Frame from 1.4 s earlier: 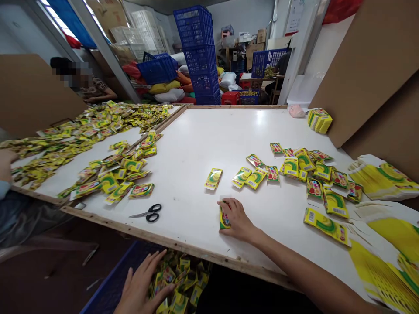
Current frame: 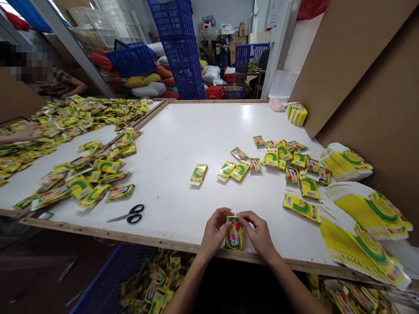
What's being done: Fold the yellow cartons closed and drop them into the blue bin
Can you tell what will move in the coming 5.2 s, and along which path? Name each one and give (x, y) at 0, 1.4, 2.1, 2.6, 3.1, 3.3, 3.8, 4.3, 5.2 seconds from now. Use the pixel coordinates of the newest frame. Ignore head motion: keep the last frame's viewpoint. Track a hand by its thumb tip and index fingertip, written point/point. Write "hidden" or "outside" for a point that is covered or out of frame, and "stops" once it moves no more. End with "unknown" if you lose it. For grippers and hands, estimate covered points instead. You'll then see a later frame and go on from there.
yellow carton: (240, 171) (235, 176) (240, 225) (240, 232) stops
left hand: (234, 222)/(233, 213) (180, 243)/(181, 236) (236, 223)/(232, 209) (238, 222)/(237, 215) (240, 218)/(239, 218) stops
right hand: (241, 219)/(237, 214) (227, 186)/(233, 175) (245, 222)/(248, 212) (247, 218)/(243, 211) (244, 218)/(243, 219) (245, 216)/(244, 219) (247, 223)/(244, 224) stops

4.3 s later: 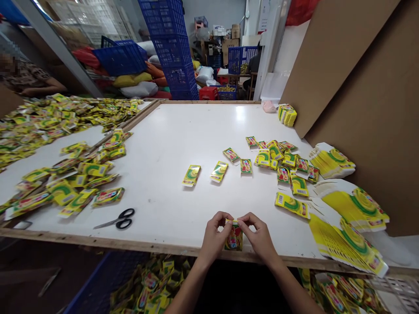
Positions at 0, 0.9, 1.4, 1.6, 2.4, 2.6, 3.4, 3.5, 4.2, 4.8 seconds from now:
yellow carton: (234, 235) (234, 235) (234, 234) (224, 234) hidden hidden hidden hidden hidden hidden
yellow carton: (292, 206) (292, 206) (292, 206) (292, 206) (238, 219) (241, 222) (233, 233) (234, 233) (234, 233) (221, 235)
left hand: (233, 221)/(234, 222) (231, 219)/(232, 221) (231, 227)/(234, 225) (221, 227)/(224, 223) (232, 222)/(231, 208) (238, 230)/(231, 210) (233, 226)/(231, 223) (233, 226)/(232, 217) (234, 217)/(234, 218) (219, 226)/(223, 226)
right hand: (239, 221)/(238, 225) (240, 221)/(239, 224) (241, 226)/(237, 228) (253, 216)/(251, 208) (257, 209)/(248, 211) (253, 216)/(254, 208) (240, 218)/(238, 220) (241, 219)/(239, 219) (237, 217)/(236, 218) (243, 221)/(239, 220)

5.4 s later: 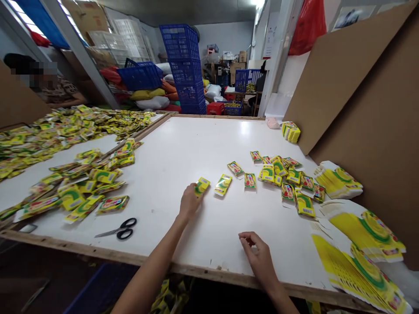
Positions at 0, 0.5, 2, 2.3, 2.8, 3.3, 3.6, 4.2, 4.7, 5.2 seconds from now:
yellow carton: (201, 188) (233, 215) (238, 255) (238, 254) (206, 260) hidden hidden hidden hidden hidden
yellow carton: (250, 181) (250, 181) (250, 181) (250, 181) (250, 181) (244, 207) (242, 239) (240, 254) (242, 257) (240, 253)
left hand: (203, 194)/(201, 188) (228, 223)/(234, 213) (238, 240)/(240, 237) (239, 237)/(240, 236) (203, 246)/(204, 239) (201, 240)/(200, 227) (240, 238)/(235, 223) (237, 241)/(236, 236) (237, 241)/(238, 237) (239, 237)/(239, 236)
right hand: (243, 238)/(239, 237) (244, 232)/(239, 217) (243, 242)/(240, 239) (244, 237)/(243, 239) (248, 204)/(247, 201) (254, 201)/(247, 200) (248, 220)/(244, 218) (245, 239)/(241, 240) (245, 242)/(242, 241) (243, 235)/(242, 238)

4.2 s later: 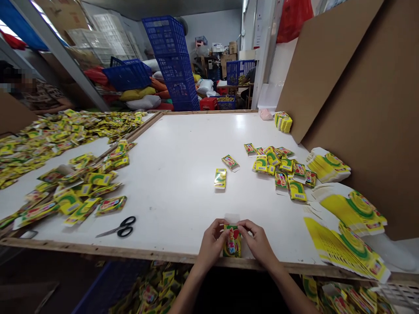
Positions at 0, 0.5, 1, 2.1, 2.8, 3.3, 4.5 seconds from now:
yellow carton: (220, 179) (220, 179) (220, 179) (216, 199) (227, 239) (227, 238) hidden
left hand: (231, 230)/(230, 226) (230, 230)/(232, 227) (232, 226)/(233, 225) (193, 233)/(188, 219) (226, 227)/(225, 217) (228, 224)/(228, 223) (140, 248)/(145, 245)
right hand: (238, 227)/(236, 229) (239, 230)/(236, 230) (237, 224)/(236, 227) (223, 193)/(222, 197) (233, 223)/(231, 222) (232, 224)/(231, 225) (228, 230)/(228, 230)

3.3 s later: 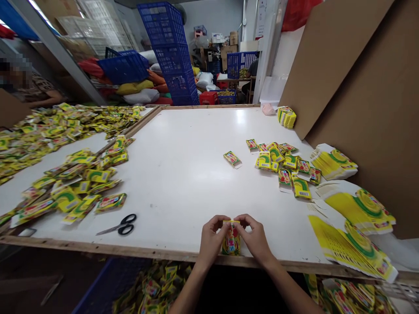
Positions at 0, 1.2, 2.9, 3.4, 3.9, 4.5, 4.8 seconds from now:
black-handled scissors: (120, 226) (120, 226) (137, 214) (132, 226) stops
heap of yellow cartons: (85, 187) (85, 187) (220, 187) (229, 189) (229, 189) (229, 189) (229, 182)
small bunch of yellow cartons: hidden (108, 159) (108, 159) (148, 147) (197, 142) (219, 143) (221, 141)
left hand: (231, 223)/(231, 221) (141, 247)/(145, 244) (200, 159)/(199, 151) (147, 152)/(143, 151) (211, 161)/(208, 147) (214, 150)/(214, 143) (229, 144)/(228, 139)

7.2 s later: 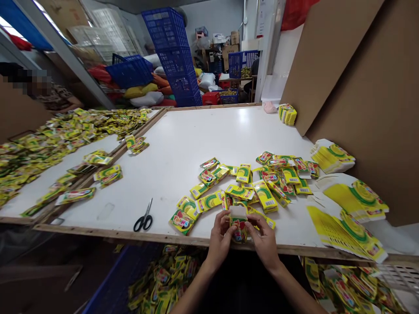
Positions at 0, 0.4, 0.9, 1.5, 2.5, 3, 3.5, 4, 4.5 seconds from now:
yellow carton: (238, 226) (238, 228) (239, 228) (229, 228) hidden hidden hidden hidden hidden
yellow carton: hidden (239, 203) (239, 203) (239, 203) (237, 213) (236, 215) (235, 213) (235, 212) (225, 213)
yellow carton: (264, 219) (264, 219) (264, 219) (264, 219) (264, 219) (264, 219) (264, 219) (264, 219) (255, 216)
left hand: (237, 226)/(233, 213) (235, 219)/(233, 208) (238, 218)/(239, 215) (223, 221)/(226, 219) (234, 226)/(231, 212) (234, 218)/(235, 214) (236, 217)/(237, 215) (236, 213)/(238, 213) (221, 219)/(225, 218)
right hand: (247, 223)/(247, 217) (245, 217)/(241, 214) (242, 218)/(240, 216) (254, 217)/(250, 212) (248, 218)/(246, 214) (244, 218)/(240, 215) (240, 218)/(238, 216) (241, 212)/(239, 213) (248, 216)/(248, 207)

